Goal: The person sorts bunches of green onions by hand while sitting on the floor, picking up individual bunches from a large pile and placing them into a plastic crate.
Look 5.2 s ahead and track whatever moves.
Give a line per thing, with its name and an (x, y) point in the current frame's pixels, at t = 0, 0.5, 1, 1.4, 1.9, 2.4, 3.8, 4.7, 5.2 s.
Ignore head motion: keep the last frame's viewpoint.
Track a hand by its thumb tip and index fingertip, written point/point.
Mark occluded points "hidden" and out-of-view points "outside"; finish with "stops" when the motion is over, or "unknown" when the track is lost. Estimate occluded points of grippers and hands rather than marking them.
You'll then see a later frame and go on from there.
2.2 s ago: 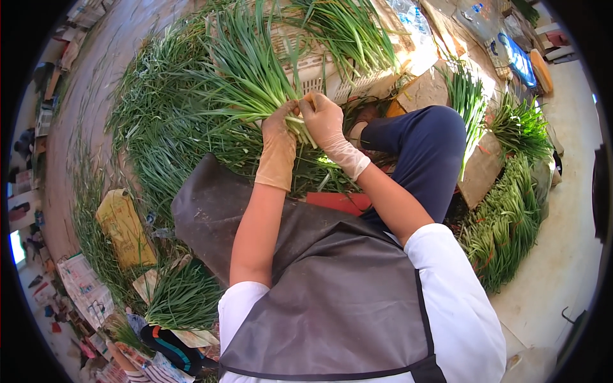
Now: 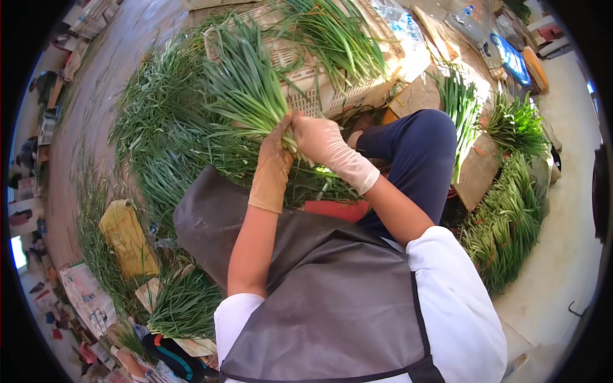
thick bunch of green onions: (257, 96) (176, 86) (285, 76) (271, 74) outside outside (461, 112) stops
fanned bunch of green onions: hidden hidden hidden hidden hidden hidden hidden (274, 143) (134, 139)
left hand: (288, 115)/(293, 113) (191, 86)/(214, 73) (330, 121)/(322, 113) (296, 112)/(299, 105) (268, 18)/(248, 7) (270, 7)/outside (301, 102)/(304, 103) (272, 159)/(280, 162) (139, 166)/(146, 150)
right hand: (297, 124)/(305, 119) (298, 129)/(293, 119) (291, 113)/(314, 74) (295, 109)/(305, 74) (260, 56)/(283, 8) (305, 9)/outside (351, 57)/(355, 58) (279, 121)/(272, 129) (334, 71)/(344, 70)

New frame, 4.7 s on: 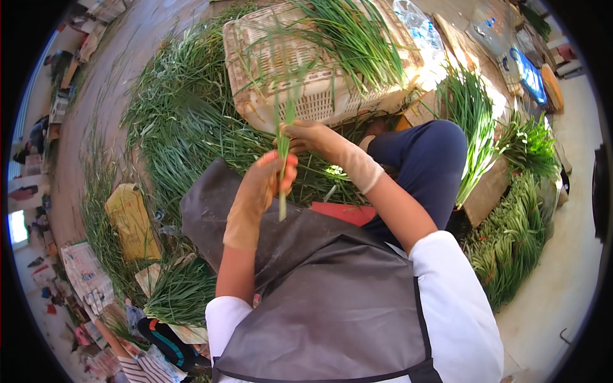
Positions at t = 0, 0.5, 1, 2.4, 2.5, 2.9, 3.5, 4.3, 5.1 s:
fanned bunch of green onions: (284, 144) (146, 131) (289, 105) (209, 115) (203, 114) (277, 120) (274, 126) (257, 84) (206, 96)
left hand: (281, 160)/(289, 163) (148, 158)/(157, 142) (305, 104)/(308, 107) (214, 99)/(223, 97) (213, 98)/(222, 94) (290, 128)/(292, 130) (296, 141)/(291, 141) (266, 91)/(273, 96) (217, 97)/(225, 95)
right hand: (290, 122)/(283, 129) (349, 75)/(359, 74) (319, 118)/(316, 124) (340, 110)/(330, 113) (339, 110)/(329, 111) (302, 139)/(298, 142) (306, 131)/(299, 134) (331, 91)/(333, 98) (314, 148)/(325, 144)

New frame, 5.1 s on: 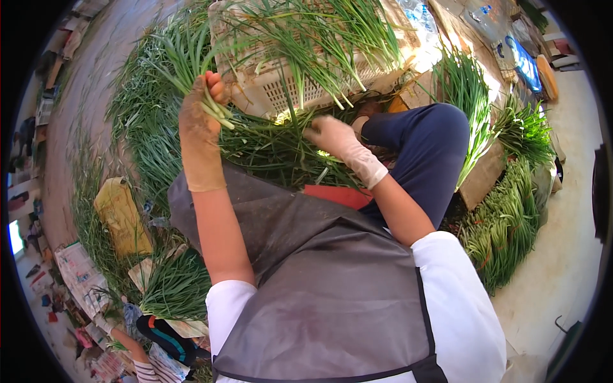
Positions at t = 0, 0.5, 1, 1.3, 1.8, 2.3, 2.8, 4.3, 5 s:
fanned bunch of green onions: (192, 75) (254, 86) (237, 82) (174, 59) (253, 76) (268, 85) (263, 87) (128, 162) (275, 81)
left hand: (203, 75)/(213, 74) (280, 91)/(282, 98) (252, 89)/(254, 90) (189, 53)/(202, 47) (280, 82)/(282, 84) (282, 98)/(287, 99) (281, 108)/(286, 108) (144, 220)/(152, 198) (299, 113)/(302, 112)
right hand: (307, 128)/(318, 124) (290, 86)/(288, 93) (295, 128)/(299, 136) (327, 104)/(344, 96) (323, 80)/(316, 89) (322, 89)/(316, 99) (311, 87)/(306, 96) (328, 5)/(320, 15) (314, 102)/(304, 107)

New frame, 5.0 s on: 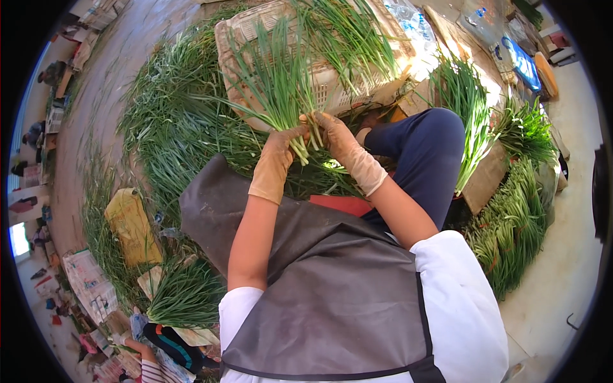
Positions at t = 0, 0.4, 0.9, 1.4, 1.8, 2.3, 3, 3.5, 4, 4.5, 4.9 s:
fanned bunch of green onions: (280, 96) (221, 116) (262, 109) (200, 120) (156, 137) (256, 84) (232, 107) (260, 103) (237, 114) (268, 96) (260, 95)
left hand: (303, 125)/(306, 124) (252, 123)/(255, 124) (285, 126)/(288, 125) (234, 139)/(240, 136) (161, 166)/(174, 158) (283, 92)/(284, 94) (266, 121)/(264, 119) (287, 137)/(279, 131) (275, 130)/(271, 127) (275, 131)/(267, 134) (277, 119)/(277, 120)
right hand: (316, 114)/(307, 119) (333, 99)/(322, 110) (304, 126)/(314, 137) (288, 146)/(285, 148) (367, 53)/(362, 58) (323, 90)/(324, 89) (309, 119)/(304, 121) (296, 122)/(291, 125) (292, 142)/(290, 141) (368, 74)/(364, 79) (322, 104)/(326, 99)

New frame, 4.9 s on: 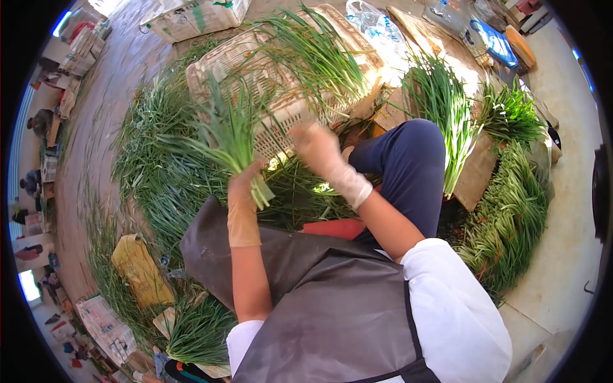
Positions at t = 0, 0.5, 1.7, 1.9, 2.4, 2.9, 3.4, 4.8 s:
fanned bunch of green onions: (233, 142) (229, 116) (236, 144) (239, 146) (241, 158) (214, 167) (242, 155) (247, 130)
left hand: (254, 163)/(254, 162) (244, 142)/(251, 137) (255, 153)/(257, 149) (265, 156)/(268, 155) (265, 177)/(263, 173) (244, 184)/(240, 179) (267, 187)/(261, 173) (264, 154)/(270, 152)
right hand: (293, 139)/(296, 133) (321, 85)/(317, 86) (292, 131)/(296, 131) (283, 168)/(282, 163) (263, 166)/(265, 166) (274, 169)/(279, 160) (262, 173)/(270, 166) (281, 108)/(295, 111)

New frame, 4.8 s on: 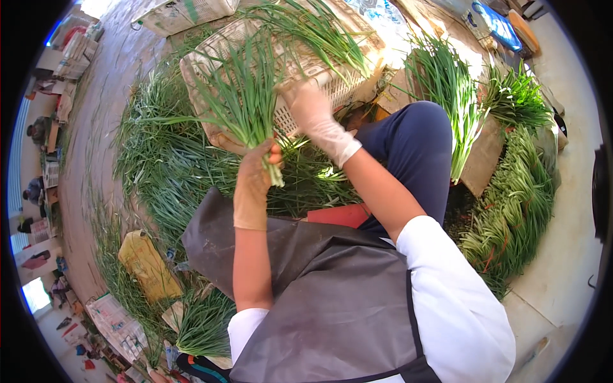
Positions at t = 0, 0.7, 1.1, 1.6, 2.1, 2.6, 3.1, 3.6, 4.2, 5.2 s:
fanned bunch of green onions: (251, 113) (232, 118) (209, 111) (223, 130) (223, 139) (188, 148) (196, 151) (192, 145) (205, 139) (245, 127)
left hand: (269, 137)/(275, 135) (261, 121)/(268, 118) (223, 131)/(234, 124) (243, 138)/(246, 133) (251, 143)/(252, 140) (212, 146)/(214, 143) (225, 150)/(228, 148) (220, 153)/(226, 149) (217, 139)/(224, 132) (273, 133)/(276, 130)
right hand: (286, 89)/(301, 92) (297, 97)/(295, 100) (352, 62)/(365, 63) (326, 59)/(326, 58) (280, 152)/(279, 144) (298, 160)/(294, 159) (278, 130)/(278, 141) (297, 94)/(307, 88) (309, 52)/(306, 55) (289, 136)/(291, 141)

